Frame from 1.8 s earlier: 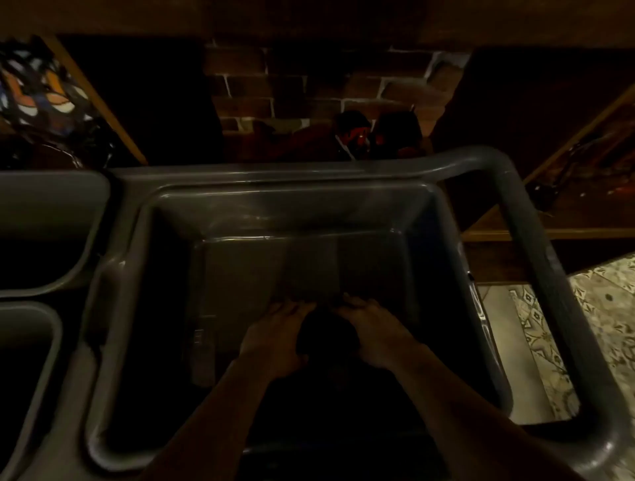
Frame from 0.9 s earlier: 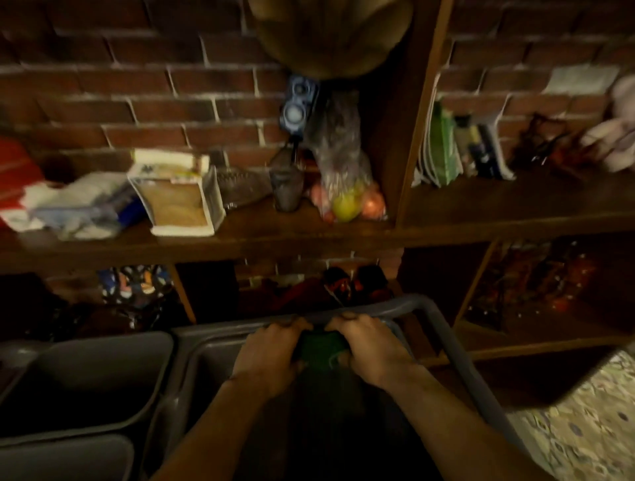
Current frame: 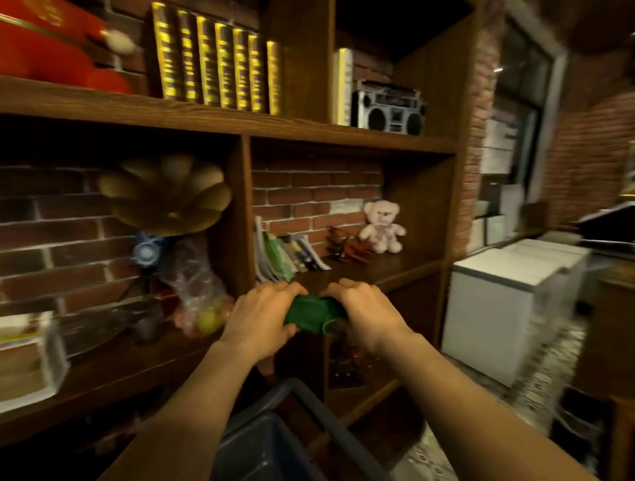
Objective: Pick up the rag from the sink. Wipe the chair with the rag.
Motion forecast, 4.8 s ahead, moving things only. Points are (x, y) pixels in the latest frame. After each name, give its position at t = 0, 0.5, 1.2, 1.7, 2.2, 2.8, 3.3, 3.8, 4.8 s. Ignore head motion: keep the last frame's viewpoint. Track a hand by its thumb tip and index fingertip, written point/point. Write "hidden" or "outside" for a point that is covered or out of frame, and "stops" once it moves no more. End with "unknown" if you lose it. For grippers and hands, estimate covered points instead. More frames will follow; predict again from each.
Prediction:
green rag: (315, 312) (582, 325) outside outside outside outside outside outside outside
left hand: (298, 325)/(308, 288) (558, 335)/(576, 299) outside (628, 457)/outside outside outside outside outside outside
right hand: (337, 325)/(319, 295) (611, 342)/(589, 305) outside outside outside outside outside outside outside

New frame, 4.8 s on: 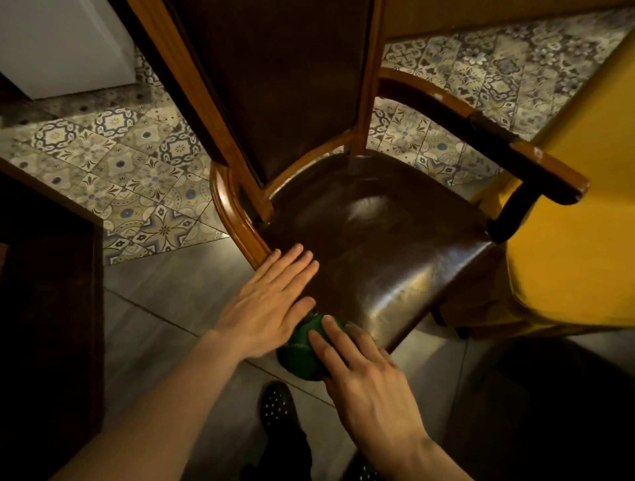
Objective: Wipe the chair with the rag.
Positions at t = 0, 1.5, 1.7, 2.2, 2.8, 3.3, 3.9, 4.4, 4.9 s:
green rag: (310, 348) (514, 229) outside outside outside (445, 40) (428, 82) (441, 89) (457, 92)
left hand: (311, 295)/(316, 261) (445, 233)/(495, 167) (573, 62)/outside unknown
right hand: (324, 380)/(311, 329) (542, 293)/(520, 175) outside unknown

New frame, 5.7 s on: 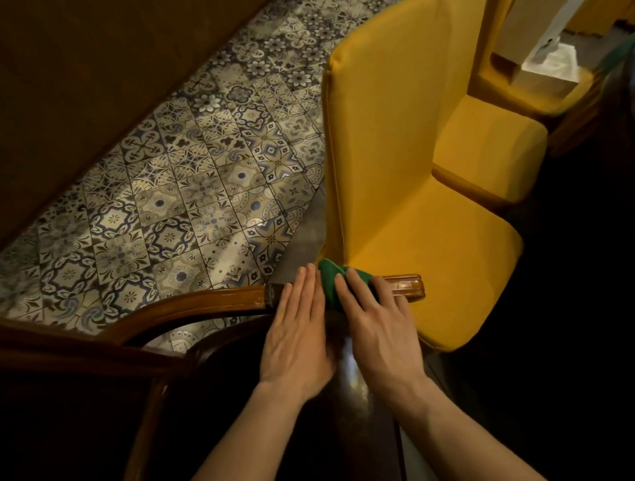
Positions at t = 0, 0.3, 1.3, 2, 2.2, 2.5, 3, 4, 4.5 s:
green rag: (342, 284) (365, 280) (388, 270) (233, 295) (248, 291) (256, 290) (297, 372) hidden hidden
left hand: (332, 334)/(314, 272) (335, 338)/(320, 270) (279, 312)/(255, 247) (210, 313)/(190, 270) (210, 310)/(189, 271) (211, 307)/(189, 269) (257, 370)/(239, 290) unknown
right hand: (355, 317)/(344, 276) (381, 314)/(370, 272) (390, 302)/(394, 257) (252, 332)/(241, 293) (271, 323)/(258, 286) (278, 328)/(266, 289) (295, 384)/(286, 338) unknown

